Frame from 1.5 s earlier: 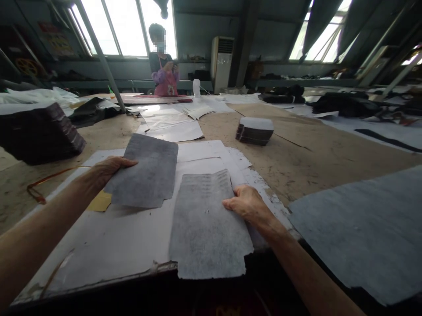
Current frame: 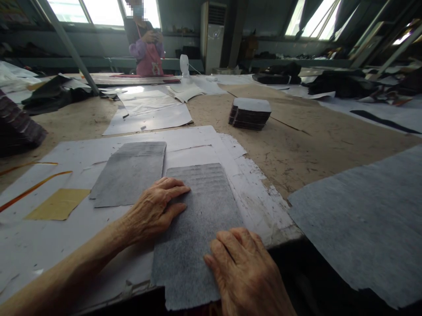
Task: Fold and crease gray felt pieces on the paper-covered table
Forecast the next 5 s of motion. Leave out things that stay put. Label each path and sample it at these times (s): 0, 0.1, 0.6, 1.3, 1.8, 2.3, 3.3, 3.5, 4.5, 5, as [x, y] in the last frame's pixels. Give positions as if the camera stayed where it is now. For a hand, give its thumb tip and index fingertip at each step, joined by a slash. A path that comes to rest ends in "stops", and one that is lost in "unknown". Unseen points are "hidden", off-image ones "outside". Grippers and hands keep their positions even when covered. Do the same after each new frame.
left hand: [184, 203]/[192, 190] [184, 204]/[192, 190] [184, 206]/[192, 191] [180, 201]/[168, 197] [172, 196]/[165, 202] [164, 177]/[169, 173] [172, 179]/[181, 179] [173, 180]/[183, 179] [178, 189]/[182, 181] [178, 189]/[174, 166]
right hand: [218, 256]/[211, 260] [217, 256]/[217, 269] [216, 223]/[221, 234] [215, 201]/[229, 189] [217, 186]/[218, 175] [180, 230]/[184, 193] [182, 243]/[187, 202] [179, 226]/[189, 184] [186, 208]/[188, 185] [214, 175]/[213, 169]

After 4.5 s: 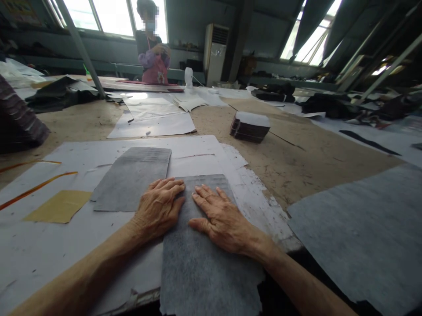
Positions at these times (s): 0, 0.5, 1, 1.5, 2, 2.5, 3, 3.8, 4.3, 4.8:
gray felt stack with notched corners: [206, 238] [208, 235] [207, 225] [205, 222] [207, 229] stops
left hand: [184, 196]/[187, 188] [184, 196]/[180, 172] [184, 187]/[177, 171] [180, 182]/[179, 184] [177, 189]/[178, 177] [178, 188]/[177, 177] [178, 188]/[178, 178] [177, 188]/[177, 181] [178, 189]/[177, 182] [180, 197]/[182, 190]
right hand: [193, 215]/[194, 192] [219, 184]/[217, 178] [215, 173]/[222, 170] [224, 174]/[228, 165] [222, 186]/[218, 175] [221, 181]/[221, 181] [221, 181]/[222, 182] [221, 184]/[227, 190] [221, 186]/[226, 189] [227, 190]/[223, 181]

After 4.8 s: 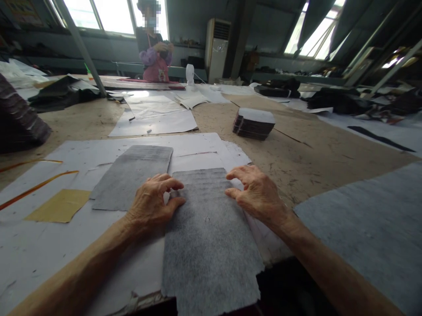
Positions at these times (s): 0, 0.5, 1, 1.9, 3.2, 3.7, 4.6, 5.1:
left hand: [180, 196]/[182, 190] [180, 199]/[173, 193] [179, 194]/[172, 195] [175, 193]/[170, 200] [175, 198]/[170, 204] [175, 199]/[171, 205] [176, 210]/[168, 205] [176, 209]/[170, 196]
right hand: [230, 189]/[225, 180] [227, 191]/[231, 194] [229, 191]/[232, 195] [228, 191]/[231, 194] [230, 197]/[237, 203] [230, 199]/[236, 202] [229, 206]/[237, 207] [235, 203]/[237, 207]

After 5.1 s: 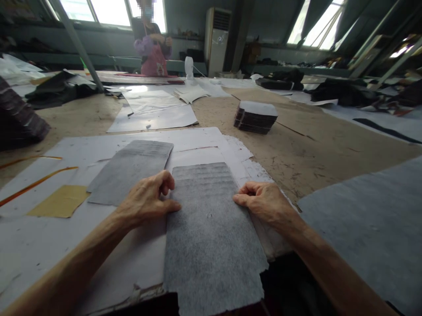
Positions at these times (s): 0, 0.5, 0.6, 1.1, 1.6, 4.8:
gray felt stack with notched corners: [210, 226] [207, 227] [208, 227] [208, 227] [209, 227] outside
left hand: [177, 203]/[170, 191] [179, 203]/[168, 205] [178, 200]/[167, 206] [175, 200]/[168, 206] [178, 195]/[174, 185] outside
right hand: [236, 197]/[239, 202] [237, 198]/[240, 202] [238, 199]/[240, 202] [238, 199]/[239, 202] [239, 195]/[241, 188] unknown

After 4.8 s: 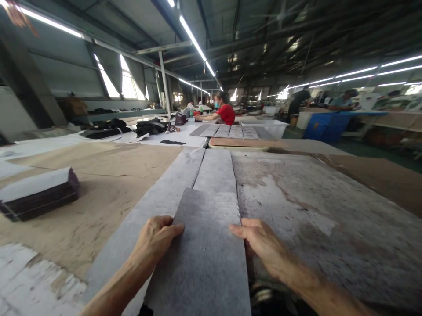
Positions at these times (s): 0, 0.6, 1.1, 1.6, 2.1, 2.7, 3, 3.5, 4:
gray felt stack with notched corners: [204, 250] [210, 234] [211, 234] [212, 232] [212, 233] [212, 232] [213, 232] [213, 233] [212, 237]
left hand: [182, 224]/[179, 235] [188, 212]/[183, 225] stops
right hand: [232, 227]/[243, 238] [237, 218]/[246, 229] [235, 219]/[246, 230] [236, 217]/[247, 230] [237, 218]/[247, 229] [237, 218]/[247, 230] [237, 219]/[246, 230] [238, 220]/[245, 222] [219, 228]/[217, 204]

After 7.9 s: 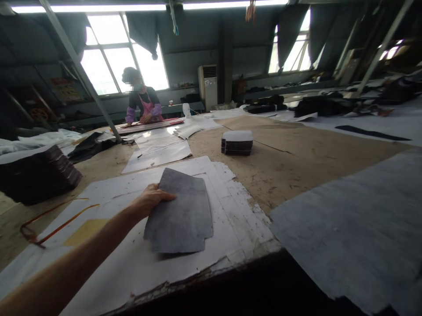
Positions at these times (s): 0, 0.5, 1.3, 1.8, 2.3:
gray felt stack with notched corners: [180, 210] [191, 224] [190, 223] [188, 233] [189, 240]
left hand: [176, 197]/[172, 195] [191, 205]/[187, 186] [176, 257]/[189, 251] [172, 261]/[181, 249] [177, 211]/[179, 204]

